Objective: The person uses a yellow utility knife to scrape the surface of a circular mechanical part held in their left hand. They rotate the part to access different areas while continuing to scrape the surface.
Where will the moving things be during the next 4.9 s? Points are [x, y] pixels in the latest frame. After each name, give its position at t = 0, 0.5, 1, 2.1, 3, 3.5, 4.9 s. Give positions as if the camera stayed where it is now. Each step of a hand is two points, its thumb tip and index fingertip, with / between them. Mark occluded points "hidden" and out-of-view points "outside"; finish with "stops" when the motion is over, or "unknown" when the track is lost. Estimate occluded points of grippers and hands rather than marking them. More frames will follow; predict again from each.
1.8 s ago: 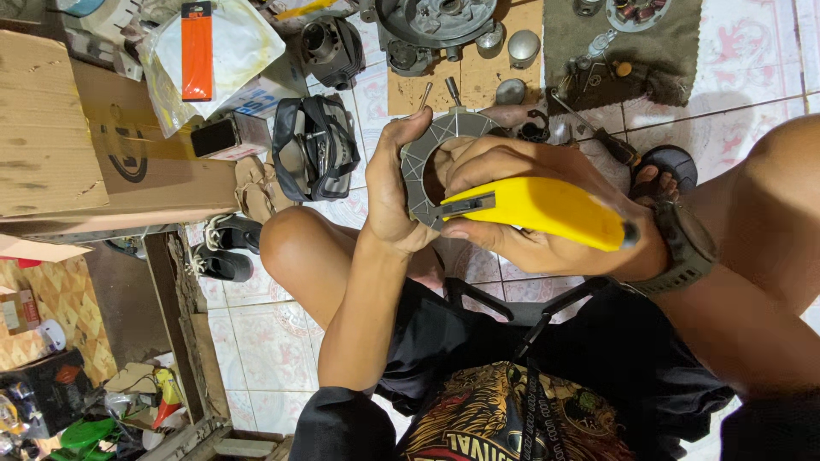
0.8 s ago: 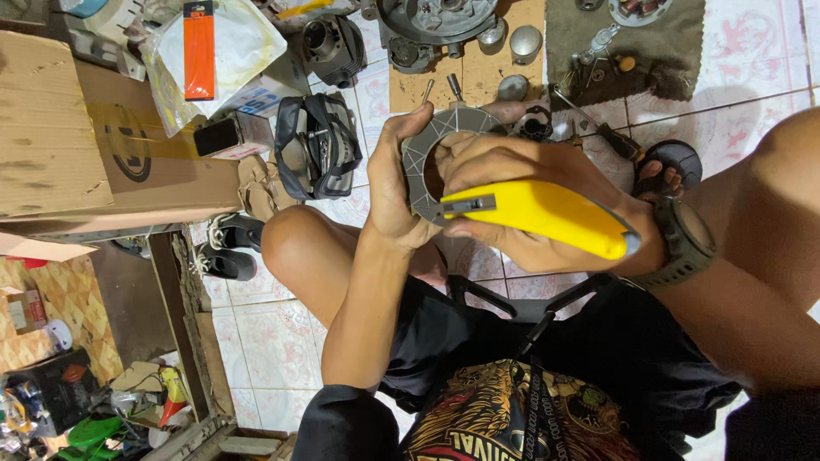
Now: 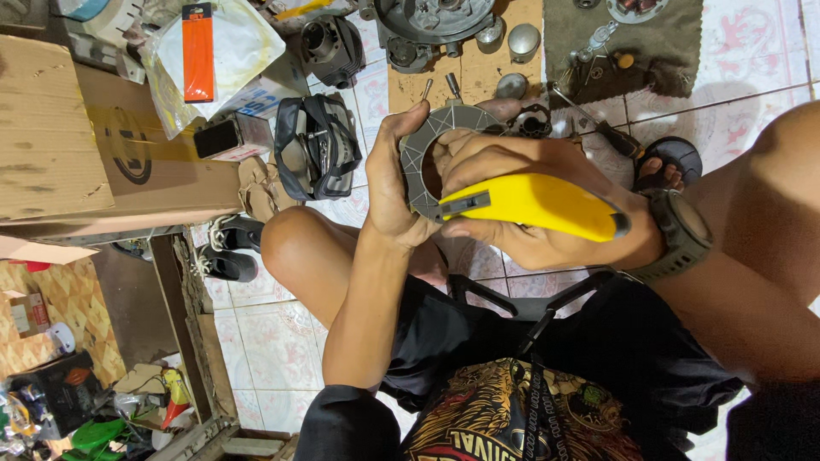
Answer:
grey grooved ring-shaped clutch plate: [455, 164] [457, 166] [459, 164] [430, 144] [400, 135] [382, 140] [369, 154]
yellow utility knife: [534, 205] [536, 208] [534, 201] [576, 215] [614, 160] [609, 179] [560, 234]
left hand: [423, 115]/[498, 123] [425, 114]/[478, 126] [428, 113]/[497, 118] [374, 111]/[473, 73] [311, 149]/[374, 43] [283, 159]/[337, 69] [296, 193]/[319, 115]
right hand: [450, 243]/[444, 193] [446, 242]/[447, 193] [448, 237]/[451, 181] [461, 220]/[464, 184] [506, 161]/[513, 125] [494, 173]/[490, 150] [458, 204]/[461, 167]

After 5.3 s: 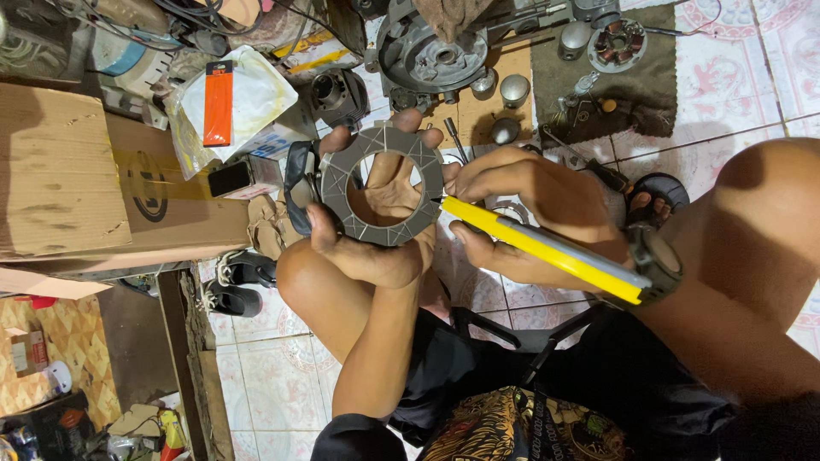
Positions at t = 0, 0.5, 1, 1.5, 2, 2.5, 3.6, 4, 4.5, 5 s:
grey grooved ring-shaped clutch plate: [382, 186] [391, 180] [392, 182] [380, 184] [370, 197] [371, 198] [366, 206] [367, 204] [371, 200] [373, 197]
yellow utility knife: [546, 248] [552, 237] [558, 230] [565, 225] [541, 259] [538, 264] [529, 293] [538, 283] [541, 254] [548, 248]
left hand: [316, 214]/[347, 144] [318, 193]/[364, 128] [322, 194]/[366, 127] [312, 209]/[340, 139] [308, 237]/[315, 163] [310, 245]/[314, 171] [314, 255]/[310, 183] [311, 248]/[312, 177] [315, 243]/[321, 167] [315, 241]/[320, 165]
right hand: [446, 234]/[468, 193] [458, 243]/[462, 214] [461, 236]/[464, 211] [464, 225]/[463, 193] [452, 236]/[453, 205] [451, 237]/[449, 204] [451, 260]/[445, 226] [449, 254]/[444, 222] [450, 233]/[444, 207] [456, 229]/[446, 204]

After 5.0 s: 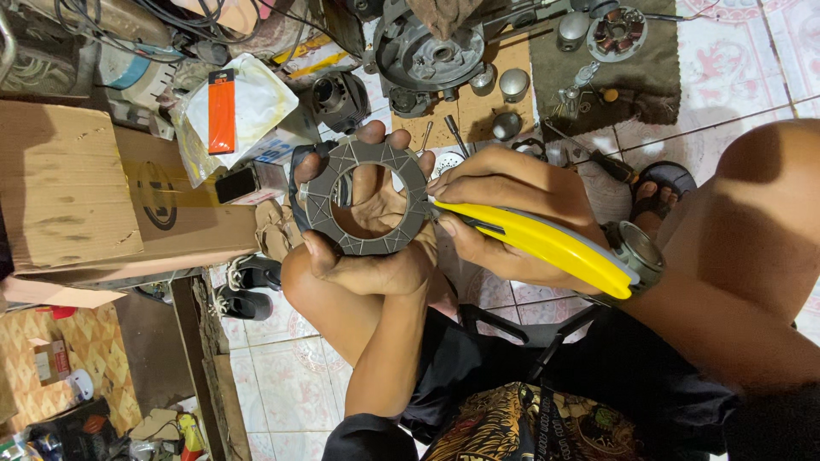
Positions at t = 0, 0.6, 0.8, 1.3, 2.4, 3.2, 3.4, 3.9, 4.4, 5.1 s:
grey grooved ring-shaped clutch plate: [366, 197] [369, 195] [372, 193] [376, 187] [381, 179] [413, 181] stops
yellow utility knife: [538, 241] [542, 242] [543, 238] [543, 227] [500, 281] [559, 158] [552, 161] [536, 177] [529, 187] [521, 211]
left hand: [311, 242]/[314, 168] [313, 238]/[318, 163] [314, 233]/[322, 159] [318, 222]/[329, 149] [310, 196]/[343, 132] [343, 180]/[413, 114] [348, 181]/[412, 117] stops
right hand: [447, 225]/[437, 201] [448, 232]/[437, 209] [448, 227]/[444, 207] [451, 213]/[444, 200] [458, 249]/[427, 205] [462, 216]/[480, 166] [459, 218]/[478, 169] [451, 226]/[469, 185] [444, 231]/[468, 188] [439, 239]/[461, 198]

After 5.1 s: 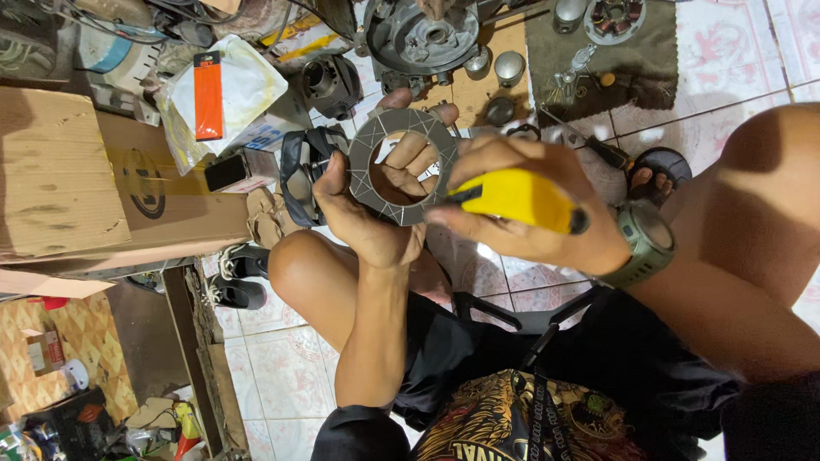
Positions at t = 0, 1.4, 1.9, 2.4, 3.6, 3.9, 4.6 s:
grey grooved ring-shaped clutch plate: [404, 166] [388, 171] [387, 170] [399, 172] [415, 182] stops
yellow utility knife: [516, 199] [510, 284] [509, 316] [559, 229] [524, 265] [530, 270] [568, 244]
left hand: [339, 166]/[402, 104] [316, 177]/[389, 102] [314, 177]/[386, 104] [323, 154]/[430, 98] [360, 152]/[439, 156] [360, 151]/[435, 150] [351, 153]/[431, 169]
right hand: [432, 227]/[454, 185] [459, 277]/[435, 209] [470, 305]/[444, 282] [464, 231]/[458, 211] [444, 265]/[435, 230] [445, 266]/[439, 239] [457, 249]/[462, 232]

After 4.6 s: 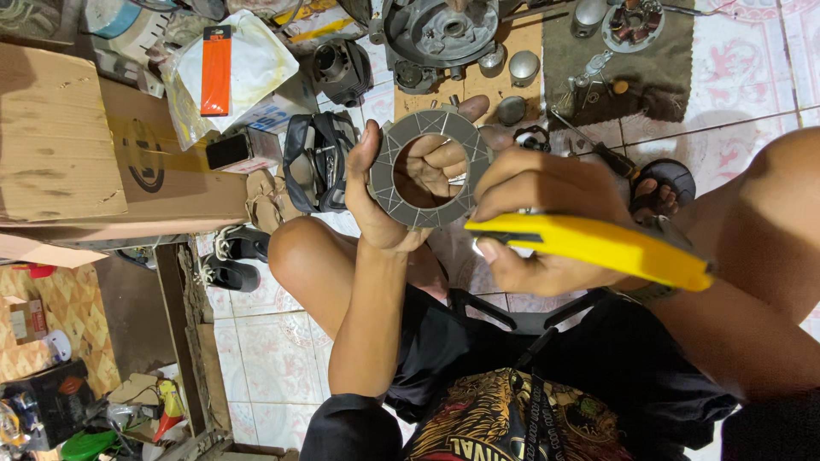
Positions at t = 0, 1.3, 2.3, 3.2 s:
grey grooved ring-shaped clutch plate: [429, 168] [444, 165] [446, 158] [438, 161]
yellow utility knife: [592, 243] [541, 246] [544, 251] [550, 255]
left hand: [371, 136]/[452, 159] [385, 139]/[432, 171] [383, 142]/[477, 92] [362, 149]/[453, 106]
right hand: [477, 241]/[484, 224] [444, 234]/[458, 194] [451, 233]/[453, 202] [451, 233]/[455, 204]

